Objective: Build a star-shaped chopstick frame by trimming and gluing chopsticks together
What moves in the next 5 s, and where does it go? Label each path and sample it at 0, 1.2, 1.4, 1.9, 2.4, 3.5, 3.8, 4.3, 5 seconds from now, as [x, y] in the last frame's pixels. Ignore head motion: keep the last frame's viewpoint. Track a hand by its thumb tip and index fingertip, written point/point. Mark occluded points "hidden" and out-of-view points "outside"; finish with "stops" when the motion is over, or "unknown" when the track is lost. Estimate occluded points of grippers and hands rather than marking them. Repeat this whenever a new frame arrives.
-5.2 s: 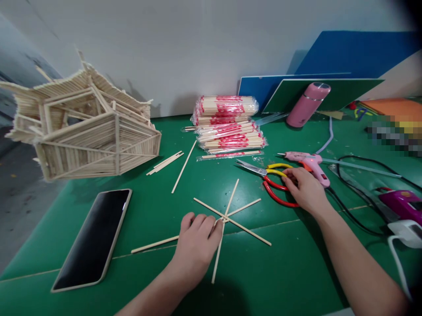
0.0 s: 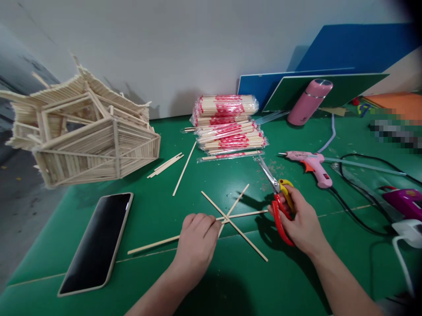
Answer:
scissors with red and yellow handles: [278, 193] [272, 195] [273, 195] [272, 195] [272, 195] [270, 195] stops

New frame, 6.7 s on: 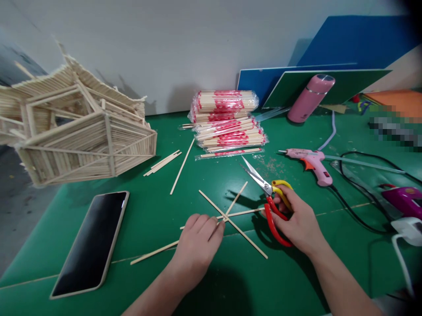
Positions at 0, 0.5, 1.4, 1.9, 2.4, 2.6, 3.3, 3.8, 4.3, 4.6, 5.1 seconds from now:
scissors with red and yellow handles: [270, 194] [269, 194] [269, 195] [269, 195] [269, 194] [269, 195] [270, 195] [261, 212] [259, 227] [259, 228] [266, 235]
long wooden chopstick: [177, 243] [177, 238] [177, 239] [177, 236] [178, 238] [178, 238] [174, 244] [193, 242] [204, 238] [204, 240] [193, 245]
left hand: [218, 232]/[224, 224] [218, 233]/[225, 224] [217, 232]/[226, 224] [217, 231]/[227, 223] [217, 232]/[226, 223] [217, 232]/[225, 224] [216, 233]/[225, 224] [214, 206]/[216, 201] [220, 214]/[224, 209] [221, 215]/[225, 212] [228, 216]/[225, 213]
right hand: [267, 211]/[273, 189] [266, 211]/[272, 189] [265, 211]/[272, 189] [264, 210]/[272, 189] [265, 211]/[271, 189] [264, 211]/[272, 189] [265, 212]/[271, 189] [262, 231]/[261, 203] [259, 246]/[256, 219] [263, 251]/[256, 222] [271, 264]/[259, 241]

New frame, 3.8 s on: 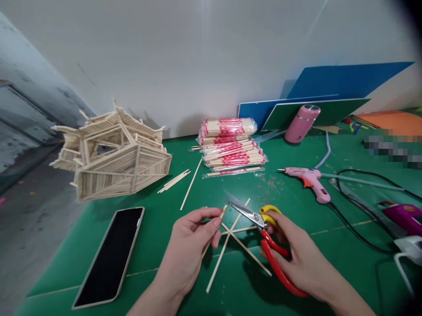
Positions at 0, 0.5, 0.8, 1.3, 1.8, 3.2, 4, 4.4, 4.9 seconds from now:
scissors with red and yellow handles: [263, 226] [261, 240] [261, 241] [266, 247] [267, 245] [258, 234] [260, 233] [260, 230] [262, 225]
long wooden chopstick: [205, 249] [214, 246] [214, 247] [205, 251] [196, 250] [207, 226] [219, 211] stops
left hand: [222, 219]/[223, 215] [226, 225]/[229, 221] [227, 227]/[231, 224] [232, 227]/[230, 225] [231, 223]/[239, 232] [245, 224]/[235, 217] [249, 216]/[247, 214] [244, 215]/[247, 215] [247, 207]/[250, 214]
right hand: [264, 244]/[262, 218] [262, 258]/[258, 233] [265, 262]/[259, 236] [271, 272]/[261, 253] [270, 271]/[259, 247] [258, 248]/[259, 234] [258, 246]/[265, 227] [257, 241]/[266, 223] [262, 238]/[267, 220]

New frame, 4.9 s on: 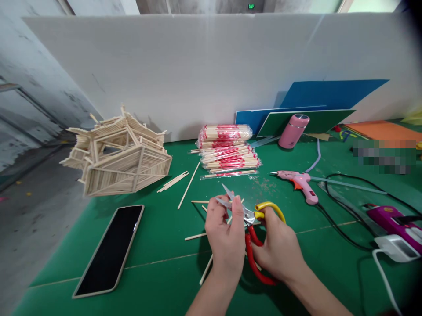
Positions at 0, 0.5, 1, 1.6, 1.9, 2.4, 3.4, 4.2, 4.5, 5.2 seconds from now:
scissors with red and yellow handles: [253, 221] [252, 219] [251, 219] [253, 219] [255, 220] [256, 222] [260, 220] stops
long wooden chopstick: [214, 203] [213, 201] [212, 202] [212, 202] [215, 201] [215, 203] [214, 200] [217, 196] [217, 197] [221, 196]
left hand: [237, 202]/[240, 209] [236, 200]/[239, 206] [235, 199]/[238, 206] [236, 200]/[238, 207] [239, 202]/[239, 207] [243, 207]/[243, 211] [248, 205]/[250, 211] [249, 200]/[250, 206] [250, 200]/[249, 206] [250, 204]/[252, 212]
right hand: [252, 233]/[257, 217] [253, 232]/[255, 216] [254, 231]/[255, 215] [254, 231]/[255, 215] [254, 229]/[258, 213] [252, 231]/[260, 217] [254, 233]/[261, 215] [255, 229]/[259, 211] [254, 230]/[259, 212] [256, 226]/[263, 210]

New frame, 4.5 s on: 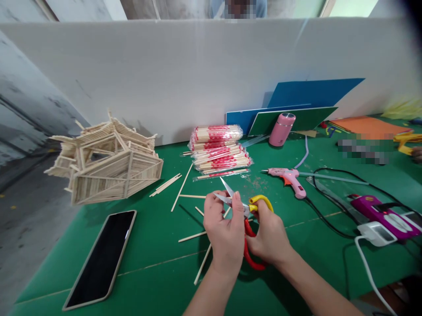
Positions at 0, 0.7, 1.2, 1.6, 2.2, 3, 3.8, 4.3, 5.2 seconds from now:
scissors with red and yellow handles: [249, 215] [250, 215] [250, 213] [252, 210] [259, 221] [256, 227] [253, 230] [254, 231] [255, 233]
long wooden chopstick: [206, 197] [209, 196] [206, 198] [210, 198] [191, 219] [197, 230] [192, 239] stops
left hand: [237, 198]/[237, 204] [237, 202]/[239, 210] [238, 199]/[240, 206] [241, 199]/[236, 197] [233, 198]/[236, 200] [234, 205]/[241, 215] [227, 215]/[234, 224] [232, 211]/[236, 228] [230, 218]/[235, 223]
right hand: [244, 227]/[249, 209] [246, 223]/[252, 207] [248, 224]/[251, 208] [250, 220]/[255, 208] [247, 236]/[252, 227] [252, 245]/[250, 233] [244, 249]/[242, 219] [249, 248]/[243, 237] [248, 255]/[246, 243]

